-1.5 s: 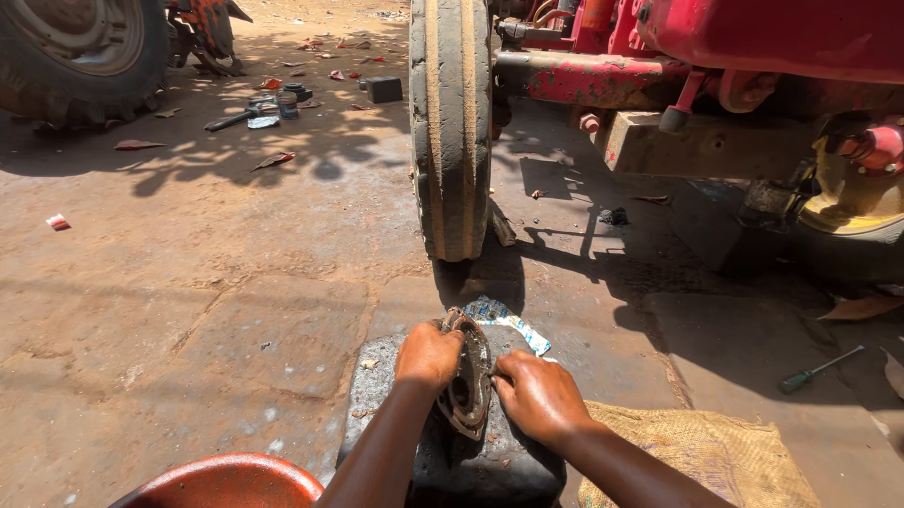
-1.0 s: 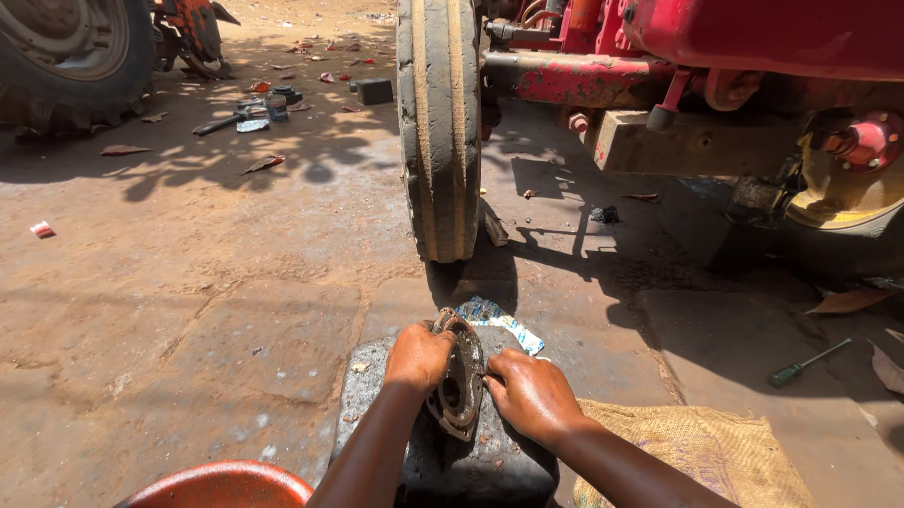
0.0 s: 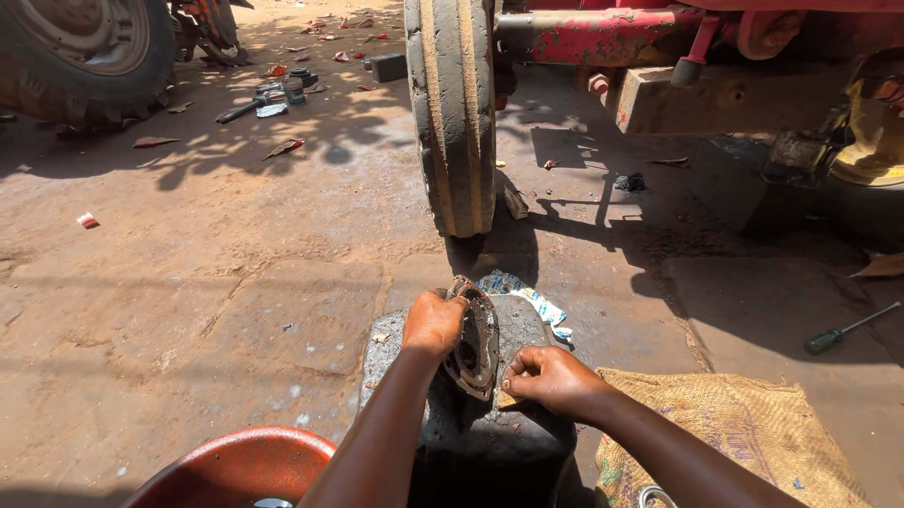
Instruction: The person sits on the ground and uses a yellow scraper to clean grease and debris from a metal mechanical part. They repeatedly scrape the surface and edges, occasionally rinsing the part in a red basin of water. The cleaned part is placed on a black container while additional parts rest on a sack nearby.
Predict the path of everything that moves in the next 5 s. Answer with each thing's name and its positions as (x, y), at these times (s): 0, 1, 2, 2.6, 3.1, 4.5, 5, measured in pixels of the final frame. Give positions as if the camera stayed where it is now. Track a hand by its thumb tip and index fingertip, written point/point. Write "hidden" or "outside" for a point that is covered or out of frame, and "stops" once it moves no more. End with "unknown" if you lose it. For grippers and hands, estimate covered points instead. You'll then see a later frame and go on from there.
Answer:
flat yellow scraper: (507, 399) (511, 373) (501, 372) (522, 375) (517, 368) (517, 366) (520, 350)
left hand: (463, 300)/(444, 310) (456, 288)/(442, 300) (454, 284)/(440, 296) (459, 286)/(440, 293) stops
right hand: (507, 382)/(509, 382) (519, 375)/(520, 364) (513, 357)/(513, 346) (524, 382)/(524, 365) (510, 375)/(526, 364) (511, 363)/(504, 359) (505, 357)/(511, 368)

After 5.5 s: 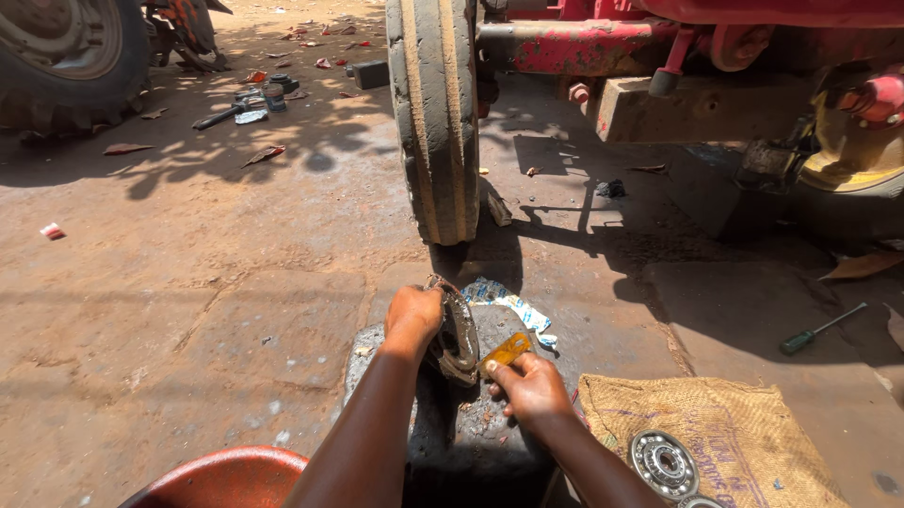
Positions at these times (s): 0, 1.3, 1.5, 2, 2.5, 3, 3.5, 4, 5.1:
flat yellow scraper: (506, 353) (505, 363) (502, 362) (503, 364) (508, 362) (505, 348) (505, 365) (500, 363) (489, 366)
right hand: (496, 368)/(496, 379) (491, 373)/(490, 383) (490, 376)/(490, 387) (488, 370)/(491, 382) (489, 373)/(492, 384) (486, 364)/(490, 376) (488, 365)/(499, 390) (479, 378)/(494, 390) (496, 375)/(494, 374)

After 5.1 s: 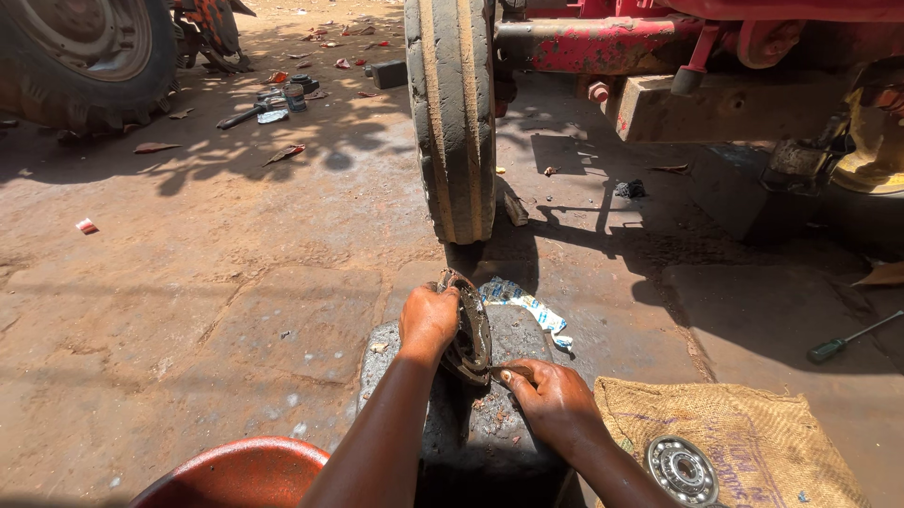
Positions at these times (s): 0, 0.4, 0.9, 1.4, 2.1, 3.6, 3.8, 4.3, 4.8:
greasy dark metal housing cover: (469, 332) (462, 331) (461, 333) (465, 335) (474, 331) (466, 329) (468, 320) (463, 339) (457, 349)
flat yellow scraper: (499, 368) (501, 375) (501, 369) (500, 372) (509, 374) (503, 379) (485, 369) (493, 299) (467, 277)
left hand: (452, 292)/(435, 299) (451, 291)/(434, 297) (458, 291)/(443, 301) (451, 293)/(435, 298) (456, 290)/(441, 297) (450, 290)/(436, 296) (453, 293)/(435, 298) (437, 292)/(456, 308) (433, 288)/(453, 315)
right hand: (506, 378)/(504, 376) (503, 379)/(503, 378) (507, 374)/(505, 373) (502, 375)/(499, 368) (499, 381)/(495, 378) (491, 382)/(490, 381) (482, 381)/(479, 387) (497, 305)/(492, 298) (467, 280)/(461, 275)

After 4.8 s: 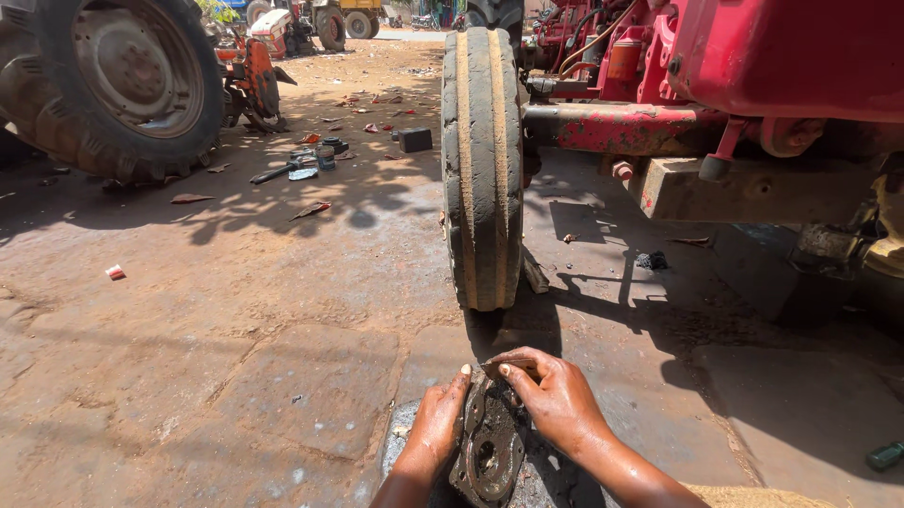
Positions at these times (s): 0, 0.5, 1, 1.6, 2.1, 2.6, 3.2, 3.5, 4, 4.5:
flat yellow scraper: (506, 363) (512, 358) (546, 383) (529, 358) (530, 358) (529, 383) (542, 349) (540, 356) (536, 338) (543, 345)
left hand: (465, 367)/(485, 397) (457, 365)/(479, 414) (477, 374)/(476, 392) (475, 358)/(477, 399) (473, 372)/(485, 401) (471, 373)/(483, 390) (492, 370)/(476, 403) (495, 372)/(480, 390) (492, 369)/(469, 394) (489, 373)/(471, 391)
right hand: (507, 366)/(499, 359) (511, 373)/(503, 367) (543, 373)/(536, 372) (526, 360)/(518, 358) (533, 356)/(528, 364) (534, 363)/(529, 371) (532, 342)/(537, 340) (530, 369)/(532, 360) (527, 358)/(535, 362) (536, 370)/(545, 374)

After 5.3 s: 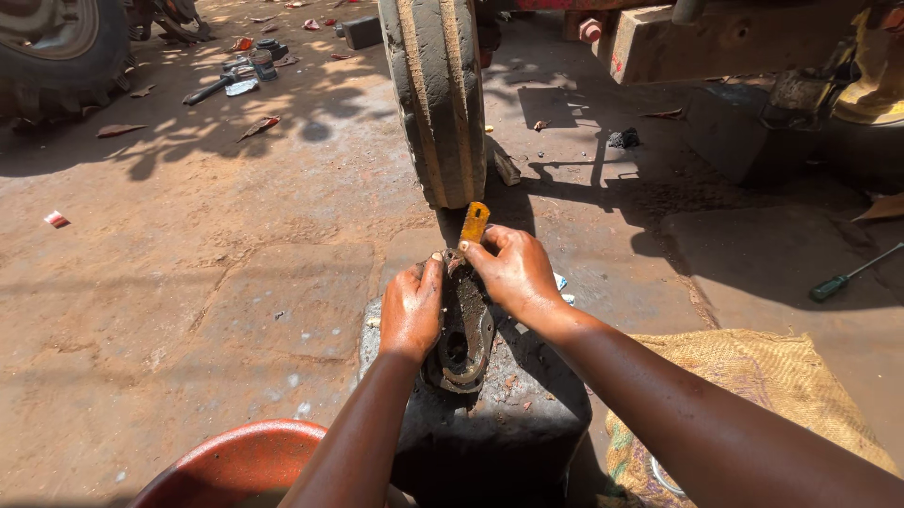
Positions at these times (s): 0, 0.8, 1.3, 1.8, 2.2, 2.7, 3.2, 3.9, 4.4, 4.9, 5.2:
greasy dark metal housing cover: (460, 325) (461, 328) (455, 329) (458, 301) (459, 291) (453, 292) (451, 296) (455, 297) (415, 308) (429, 321) (428, 310)
flat yellow scraper: (472, 227) (499, 236) (535, 215) (512, 225) (486, 215) (489, 224) (479, 227) (513, 229) (498, 232) (463, 293) (457, 301)
left hand: (438, 257)/(433, 284) (438, 267)/(440, 296) (457, 290)/(451, 294) (459, 295)/(448, 287) (467, 302)/(449, 278) (464, 297)/(441, 270) (458, 298)/(434, 272) (461, 292)/(435, 288) (405, 307)/(386, 290) (411, 294)/(408, 276) (423, 278)/(407, 302)
right hand: (478, 244)/(485, 246) (489, 249)/(492, 251) (524, 223)/(518, 226) (504, 219)/(499, 236) (471, 226)/(487, 245) (477, 227)/(499, 249) (459, 235)/(486, 263) (499, 233)/(508, 253) (490, 235)/(489, 248) (449, 294)/(450, 305) (445, 307)/(439, 309)

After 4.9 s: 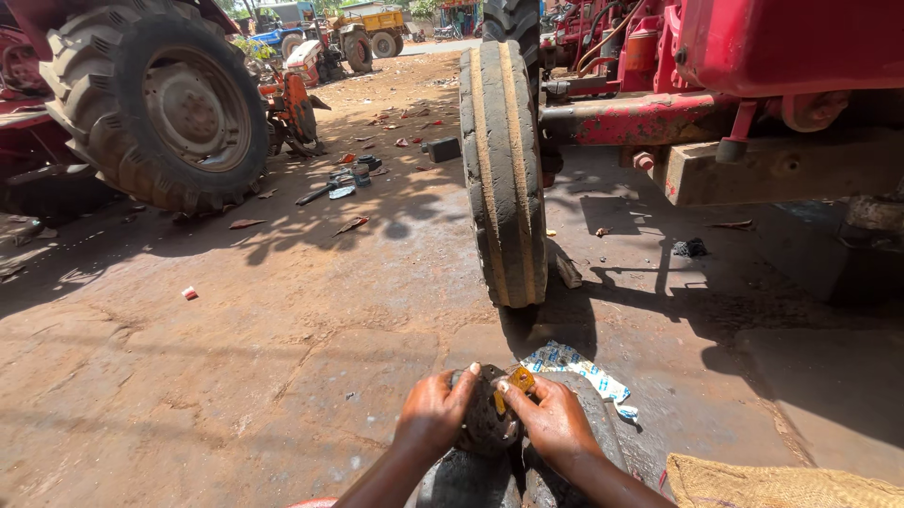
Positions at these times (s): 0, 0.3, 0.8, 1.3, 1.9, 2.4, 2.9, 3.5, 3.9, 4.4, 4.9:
greasy dark metal housing cover: (483, 411) (483, 399) (475, 397) (487, 402) (491, 402) (478, 401) (536, 427) (535, 431) (515, 430) (507, 419) (507, 420)
flat yellow scraper: (516, 385) (510, 393) (510, 405) (569, 346) (549, 360) (534, 350) (591, 339) (567, 362) (570, 391) (535, 394) (523, 411)
left hand: (468, 383)/(465, 366) (480, 368)/(464, 391) (461, 360)/(445, 383) (487, 409)/(461, 375) (499, 443)/(476, 387) (514, 442)/(491, 414) (543, 481)/(533, 468) (532, 408)/(492, 398) (521, 400)/(514, 391) (503, 384)/(476, 403) (505, 382)/(480, 407)
right hand: (503, 385)/(503, 396) (499, 398)/(492, 399) (491, 413)/(489, 416) (563, 343)/(569, 362) (544, 353)/(535, 359) (533, 345)/(530, 350) (584, 337)/(579, 339) (560, 363)/(561, 359) (560, 380)/(560, 386) (550, 410)/(539, 375) (538, 421)/(529, 399)

